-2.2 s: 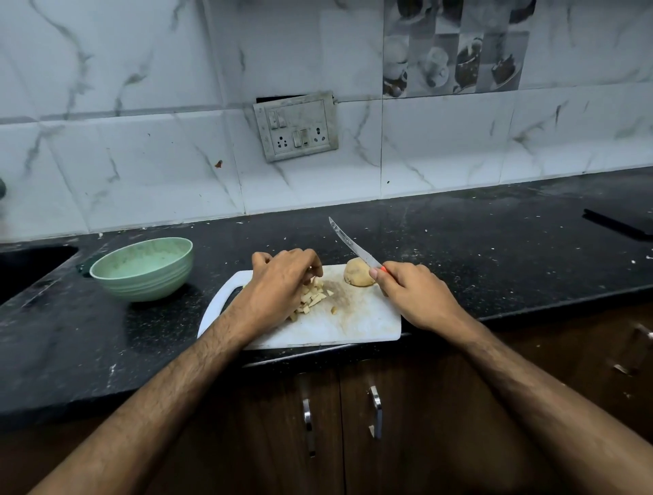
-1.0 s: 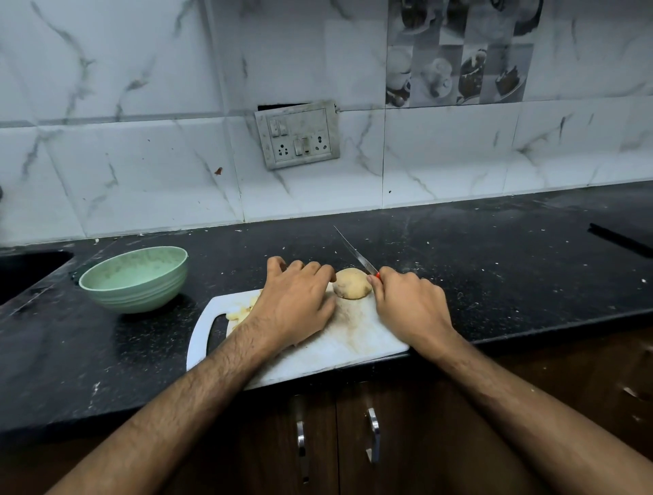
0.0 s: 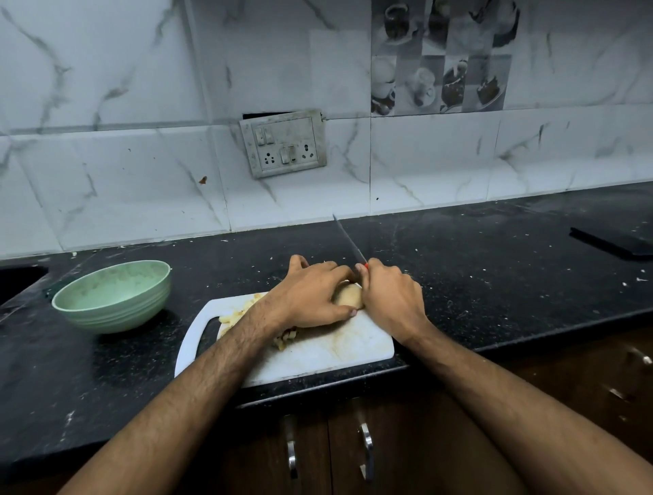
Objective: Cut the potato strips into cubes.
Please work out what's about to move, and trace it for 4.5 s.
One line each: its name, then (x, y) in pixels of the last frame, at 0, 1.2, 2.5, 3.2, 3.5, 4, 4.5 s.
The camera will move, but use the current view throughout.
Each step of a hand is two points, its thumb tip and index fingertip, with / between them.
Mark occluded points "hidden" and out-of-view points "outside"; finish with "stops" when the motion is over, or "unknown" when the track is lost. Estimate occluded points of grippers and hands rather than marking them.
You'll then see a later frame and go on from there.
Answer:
red-handled knife: (361, 258) (370, 311) (384, 348) (372, 318) (378, 324) (382, 322) (408, 322)
potato chunk with skin: (348, 297) (348, 326) (345, 326) (344, 324) stops
left hand: (356, 306)/(352, 280) (349, 330)/(348, 300) (347, 330)/(346, 295) (346, 331)/(356, 291) (345, 328)/(355, 293) (346, 328)/(363, 291) (345, 331)/(346, 296)
right hand: (360, 262)/(370, 271) (386, 320)/(388, 334) (397, 362)/(403, 356) (386, 323)/(390, 328) (394, 328)/(400, 330) (394, 325)/(407, 332) (418, 320)/(432, 330)

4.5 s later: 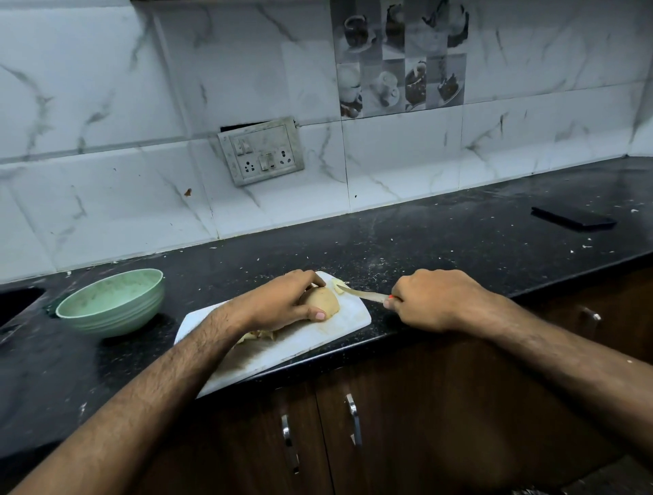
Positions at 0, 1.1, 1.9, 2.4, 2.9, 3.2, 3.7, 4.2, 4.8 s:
red-handled knife: (377, 298) (336, 288) (354, 323) (349, 293) (332, 293) (324, 292) (336, 307) (350, 324) (347, 293)
left hand: (326, 314)/(325, 284) (326, 315)/(320, 289) (324, 314)/(317, 285) (325, 314)/(311, 296) stops
right hand: (385, 295)/(399, 303) (341, 296)/(346, 294) (368, 334)/(376, 332) (363, 298)/(370, 307) (345, 301)/(348, 299) (323, 307)/(335, 300) (334, 308)/(343, 312) (362, 336)/(373, 337) (360, 300)/(376, 313)

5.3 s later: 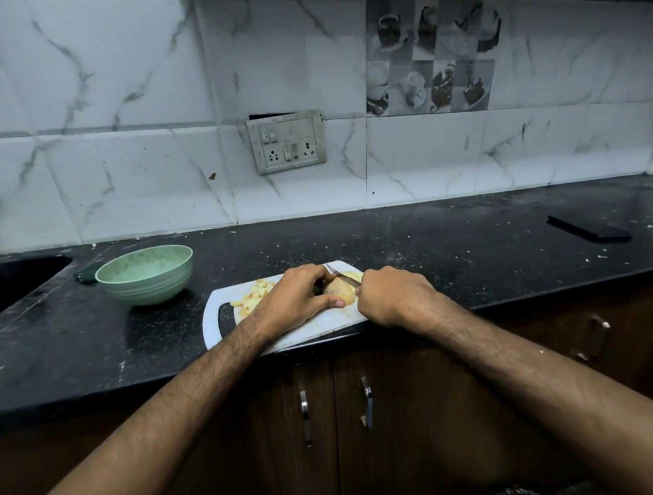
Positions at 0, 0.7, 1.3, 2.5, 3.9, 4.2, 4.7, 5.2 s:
red-handled knife: (353, 283) (367, 298) (380, 312) (342, 285) (356, 285) (347, 289) (354, 302) (361, 316)
right hand: (360, 287)/(367, 286) (341, 298)/(358, 303) (396, 321)/(409, 332) (349, 296)/(354, 293) (362, 290)/(372, 300) (356, 296)/(363, 299) (350, 306)/(349, 304) (374, 332)/(385, 340)

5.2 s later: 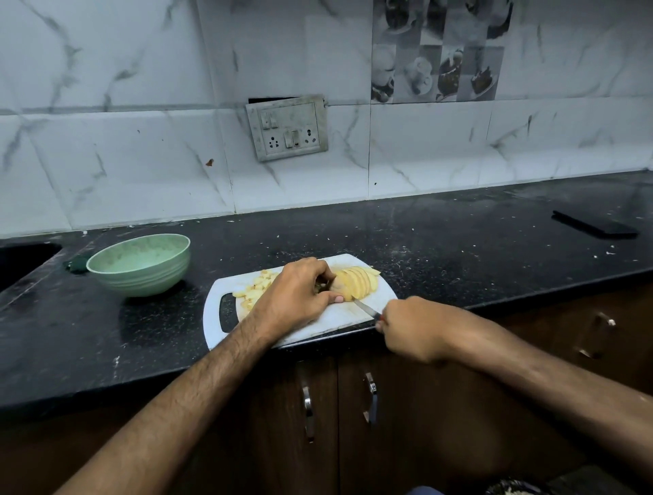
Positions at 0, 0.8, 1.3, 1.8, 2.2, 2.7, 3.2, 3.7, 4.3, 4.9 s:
red-handled knife: (369, 311) (365, 294) (368, 303) (366, 301) (365, 295) (366, 298) (374, 302) (370, 311) (372, 312) (365, 301)
potato chunk with skin: (342, 288) (339, 290) (343, 293) (343, 296) (343, 301) stops
left hand: (342, 296)/(332, 280) (333, 294)/(337, 272) (331, 291)/(339, 281) (326, 288)/(340, 283) (325, 294)/(338, 288) (330, 297)/(342, 289) (333, 299)/(334, 295) stops
right hand: (383, 328)/(395, 337) (374, 299)/(385, 317) (373, 310)/(384, 330) (375, 309)/(382, 325) (369, 302)/(378, 317) (373, 306)/(382, 321) (381, 301)/(399, 312) (381, 321)/(383, 319) (383, 323)/(386, 324) (374, 307)/(380, 313)

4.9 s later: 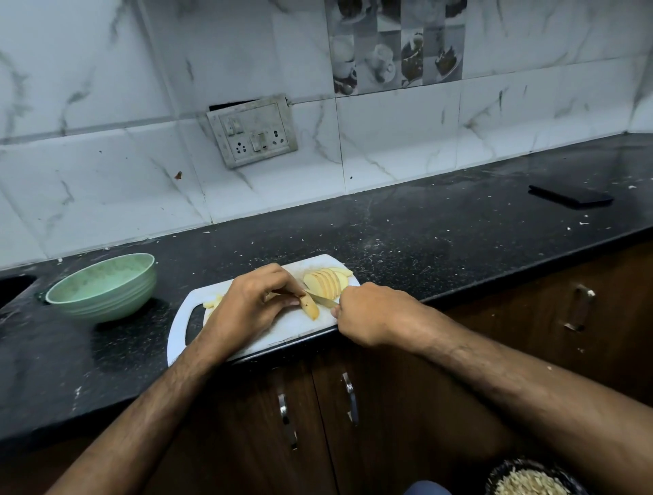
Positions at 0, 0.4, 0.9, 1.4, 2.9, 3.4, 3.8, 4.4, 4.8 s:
red-handled knife: (328, 302) (324, 293) (324, 300) (316, 308) (344, 328) (358, 312) (335, 311) (345, 292) (361, 217)
left hand: (298, 301)/(301, 294) (302, 302)/(298, 297) (302, 302)/(297, 299) (302, 295)/(295, 298) (307, 306)/(300, 294) (291, 314)/(291, 308) (291, 315)/(289, 311) (288, 302)/(287, 300) (302, 278)/(346, 255)
right hand: (336, 307)/(344, 313) (333, 301)/(342, 309) (339, 311)/(347, 320) (324, 319)/(328, 314) (352, 340)/(370, 347) (368, 317)/(400, 332) (342, 316)/(365, 326) (357, 298)/(389, 309) (362, 223)/(365, 245)

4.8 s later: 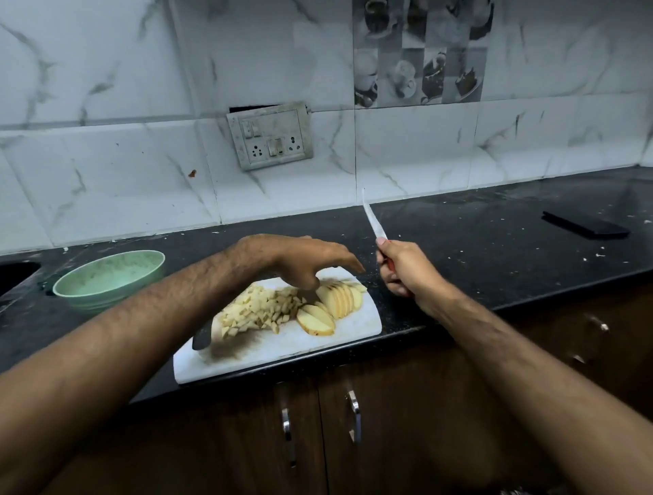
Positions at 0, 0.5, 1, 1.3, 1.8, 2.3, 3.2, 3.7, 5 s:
red-handled knife: (380, 233) (388, 224) (385, 222) (385, 222) (383, 223) (380, 225) (380, 227) (378, 226) (360, 280)
potato chunk with skin: (312, 324) (312, 324) (312, 324) (312, 324) (312, 324) (312, 324) (312, 324) (312, 324) (328, 315)
stack of potato slices: (342, 299) (342, 298) (341, 299) (340, 299) (337, 273) (332, 273) stops
small bunch of potato slices: (320, 315) (320, 315) (320, 315) (320, 315) (320, 315) (320, 315) (322, 316) (336, 281) (330, 286)
left hand: (314, 290)/(360, 269) (323, 296)/(362, 286) (326, 298)/(351, 283) (327, 299)/(351, 280) (328, 280)/(343, 260) (328, 280)/(333, 257) (320, 309)/(334, 306) (331, 278)/(331, 270) (318, 319)/(327, 308)
right hand: (380, 239)/(382, 261) (386, 233)/(383, 253) (384, 233)/(381, 254) (384, 234)/(382, 254) (381, 234)/(381, 253) (378, 235)/(379, 255) (376, 236)/(379, 256) (375, 237)/(377, 257) (370, 284)/(389, 314)

